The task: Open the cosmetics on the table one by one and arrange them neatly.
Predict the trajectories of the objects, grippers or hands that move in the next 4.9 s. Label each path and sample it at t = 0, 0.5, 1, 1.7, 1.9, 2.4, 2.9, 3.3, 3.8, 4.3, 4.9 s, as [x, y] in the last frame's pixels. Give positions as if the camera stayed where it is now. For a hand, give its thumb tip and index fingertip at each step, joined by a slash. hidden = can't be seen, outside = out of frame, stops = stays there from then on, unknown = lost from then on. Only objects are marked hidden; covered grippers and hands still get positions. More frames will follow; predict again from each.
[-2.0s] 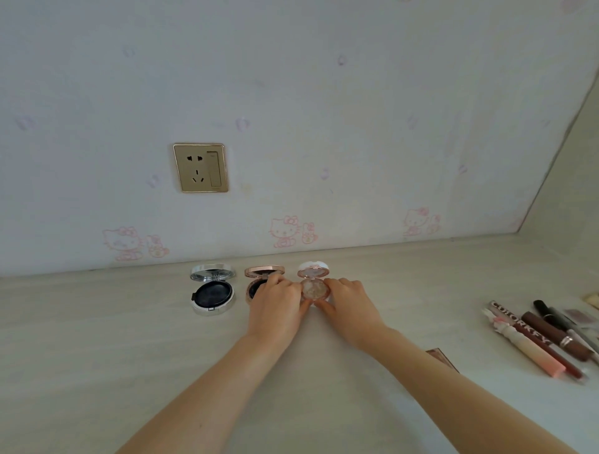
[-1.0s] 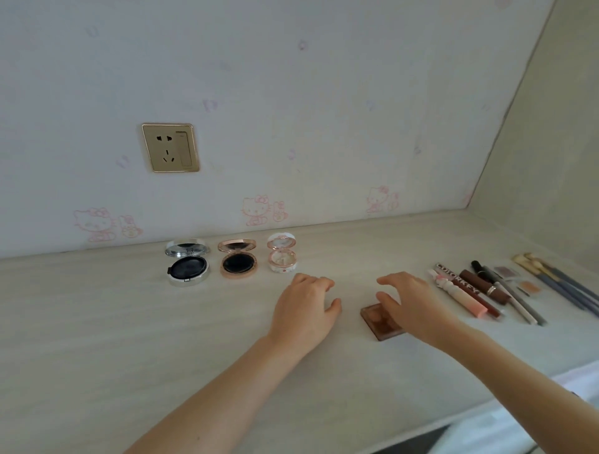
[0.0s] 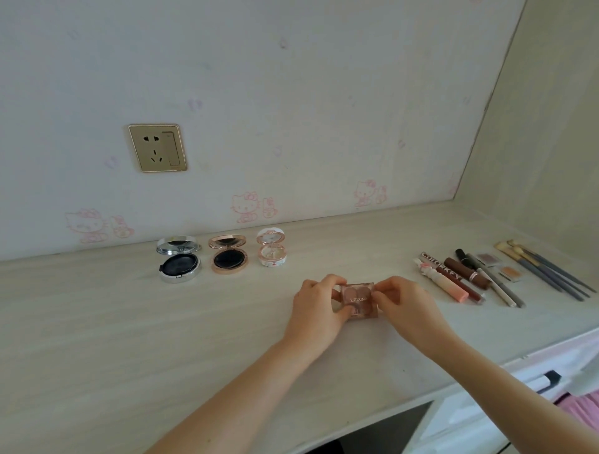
brown four-shade eyeshadow palette: [358, 301] [329, 300] [269, 307] [232, 303] [225, 306] [229, 315] [234, 325] [233, 327] [233, 326] [232, 326] [212, 316]
left hand: [353, 305]/[348, 277] [317, 305]/[316, 286] [263, 310]/[262, 298] [220, 292]/[246, 297] [215, 295]/[239, 299] [214, 308]/[222, 301] [227, 343]/[229, 323] [224, 343]/[227, 327] [225, 342]/[227, 324] [224, 344]/[227, 325] [199, 328]/[206, 309]
right hand: [376, 293]/[372, 292] [346, 289]/[343, 278] [272, 326]/[275, 281] [225, 325]/[231, 281] [225, 321]/[228, 279] [236, 296]/[228, 284] [233, 304]/[228, 297] [235, 302]/[232, 308] [233, 298]/[227, 302] [257, 306]/[259, 285] [227, 326]/[229, 304]

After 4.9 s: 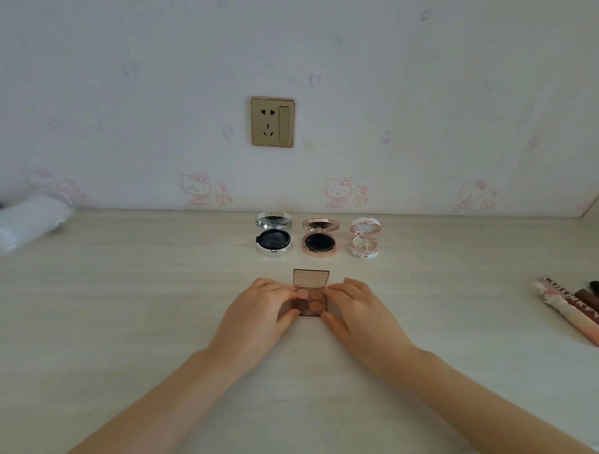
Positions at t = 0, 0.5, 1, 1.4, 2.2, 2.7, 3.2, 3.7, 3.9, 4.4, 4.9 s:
brown four-shade eyeshadow palette: [310, 297] [272, 271] [270, 269] stops
mauve eyeshadow in clear square case: outside outside outside outside outside outside outside outside outside outside [471, 284]
left hand: [297, 306]/[304, 289] [257, 280]/[265, 270] [257, 278]/[261, 267] [291, 290]/[294, 276] [512, 318]/[516, 309] outside outside outside outside [592, 267]/[586, 252] [462, 276]/[455, 274]
right hand: [323, 310]/[322, 288] [286, 278]/[287, 269] [287, 277]/[287, 264] [336, 293]/[334, 270] [590, 346]/[585, 321] outside outside outside outside outside [488, 288]/[481, 267]

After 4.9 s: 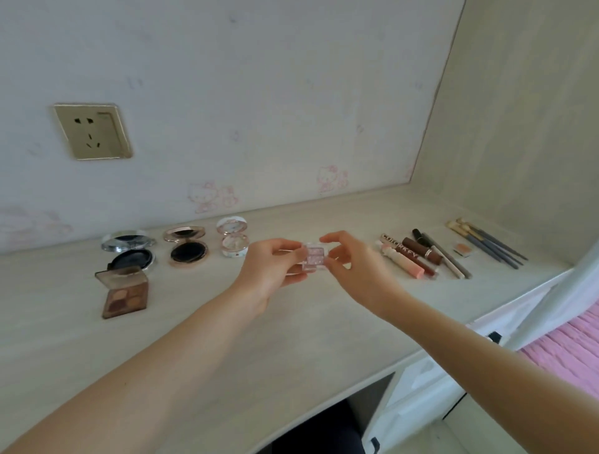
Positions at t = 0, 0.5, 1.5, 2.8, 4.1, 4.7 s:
mauve eyeshadow in clear square case: [314, 257] [242, 285] [216, 288] [217, 297] [192, 285] [191, 286]
left hand: [307, 252]/[304, 252] [227, 277]/[234, 278] [199, 281]/[219, 279] [206, 303]/[204, 294] [179, 283]/[178, 288] [180, 293]/[177, 288]
right hand: [327, 257]/[319, 240] [235, 297]/[237, 261] [221, 286]/[215, 268] [214, 280]/[205, 269] [200, 284]/[198, 275] [210, 285]/[207, 269]

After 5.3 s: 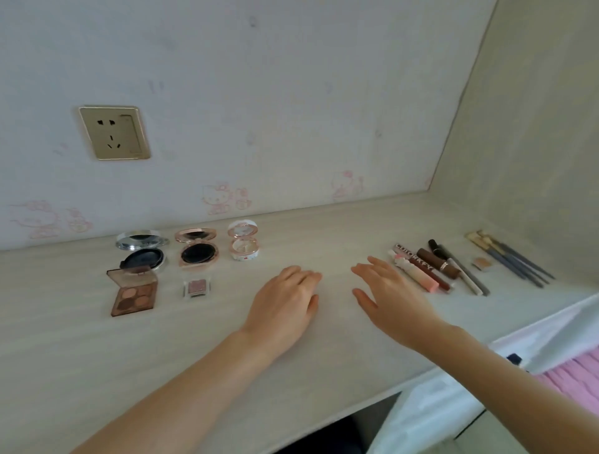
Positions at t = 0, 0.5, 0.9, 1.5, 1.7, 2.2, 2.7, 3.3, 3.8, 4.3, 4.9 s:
orange eyeshadow in clear square case: [481, 263] [481, 263] [481, 263] [488, 263] [493, 261] [486, 255] [413, 264] [314, 280] [263, 287] [256, 288] [256, 291]
left hand: [313, 299]/[318, 277] [432, 268]/[433, 259] [475, 253]/[468, 253] [481, 258]/[475, 255] [479, 260]/[484, 254] [485, 261]/[481, 251] [415, 263]/[406, 261] [306, 269]/[310, 280] [254, 278]/[271, 284] [248, 282]/[263, 287] [248, 283]/[258, 282]
right hand: [353, 286]/[350, 261] [472, 280]/[464, 265] [496, 263]/[503, 258] [486, 264]/[501, 260] [493, 262]/[506, 259] [488, 252]/[497, 252] [409, 272]/[414, 253] [311, 292]/[316, 265] [255, 303]/[262, 272] [252, 299]/[253, 274] [266, 274]/[257, 270]

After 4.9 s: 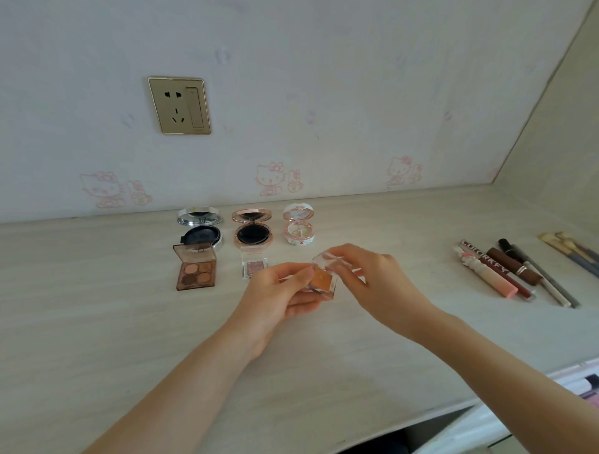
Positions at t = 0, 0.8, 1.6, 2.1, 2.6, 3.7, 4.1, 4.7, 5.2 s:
orange eyeshadow in clear square case: [321, 279] [317, 286] [306, 265] stops
brown and rose-gold lipstick: [529, 276] [529, 276] [529, 276] [529, 276] [529, 276] [529, 276] [528, 274] [538, 255] [480, 244]
brown lipstick cap: [504, 259] [504, 259] [504, 259] [504, 259] [504, 259] [504, 259] [506, 259] [513, 244] [441, 241]
left hand: [312, 270]/[320, 270] [309, 300]/[312, 293] [296, 266]/[297, 267] [281, 284]/[293, 275] [274, 286]/[290, 280] [459, 266]/[469, 254] [499, 253]/[498, 241] [504, 246]/[511, 233] [445, 251]/[443, 242]
right hand: [332, 262]/[321, 257] [322, 267]/[317, 270] [309, 248]/[304, 250] [311, 248]/[305, 249] [311, 246]/[304, 240] [525, 280]/[516, 273] [535, 274]/[528, 263] [546, 260]/[538, 249] [479, 249]/[471, 235]

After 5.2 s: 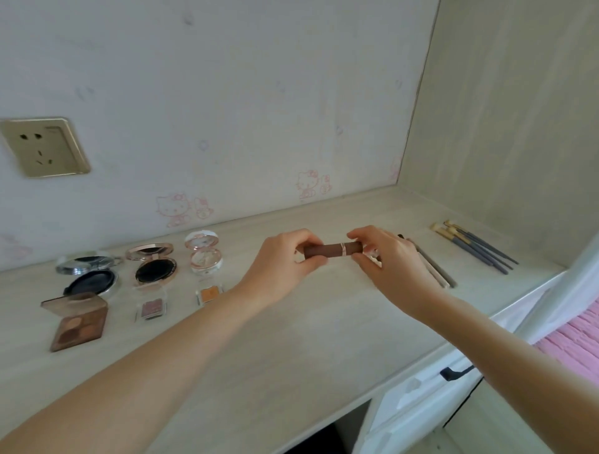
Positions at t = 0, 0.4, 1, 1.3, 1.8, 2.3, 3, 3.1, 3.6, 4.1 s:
brown and rose-gold lipstick: [352, 248] [252, 281] [149, 321] [130, 330] hidden hidden [134, 346] [135, 344] [133, 325] [144, 312]
brown lipstick cap: [324, 250] [223, 271] [156, 283] [167, 312] [180, 322] [177, 328] [170, 331] [174, 327] [213, 295] [215, 299]
left hand: [327, 259]/[324, 251] [224, 271]/[230, 274] [154, 297]/[164, 286] [159, 327]/[165, 308] [161, 328]/[161, 321] [172, 334]/[160, 338] [167, 337]/[150, 343] [167, 336]/[148, 342] [152, 328]/[150, 321] [156, 312]/[166, 309]
right hand: [355, 251]/[348, 239] [257, 284]/[255, 275] [186, 304]/[191, 304] [177, 306]/[176, 287] [188, 329]/[180, 309] [179, 326]/[174, 319] [178, 326]/[171, 314] [179, 329]/[172, 304] [211, 299]/[206, 285] [209, 295]/[203, 277]

